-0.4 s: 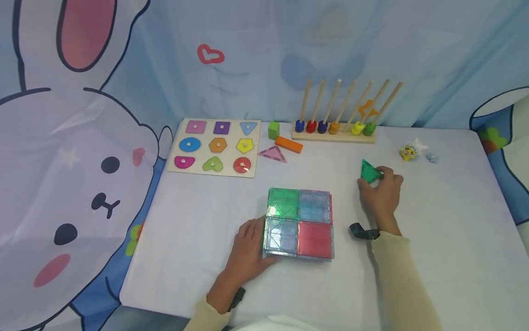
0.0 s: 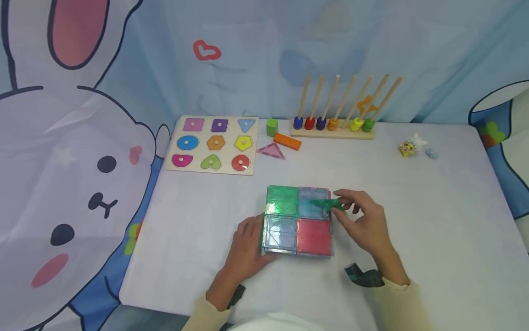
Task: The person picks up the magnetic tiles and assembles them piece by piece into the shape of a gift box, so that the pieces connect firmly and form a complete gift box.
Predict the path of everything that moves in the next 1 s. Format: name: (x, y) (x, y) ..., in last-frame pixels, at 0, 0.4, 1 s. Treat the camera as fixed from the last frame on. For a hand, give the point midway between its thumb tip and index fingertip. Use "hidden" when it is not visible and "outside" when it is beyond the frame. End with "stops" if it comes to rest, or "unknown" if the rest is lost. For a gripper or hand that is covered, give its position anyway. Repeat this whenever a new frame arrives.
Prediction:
green triangular magnetic tile: (328, 204) (316, 218) (315, 219)
left hand: (279, 234) (279, 234) (263, 168)
right hand: (343, 202) (330, 215) (327, 240)

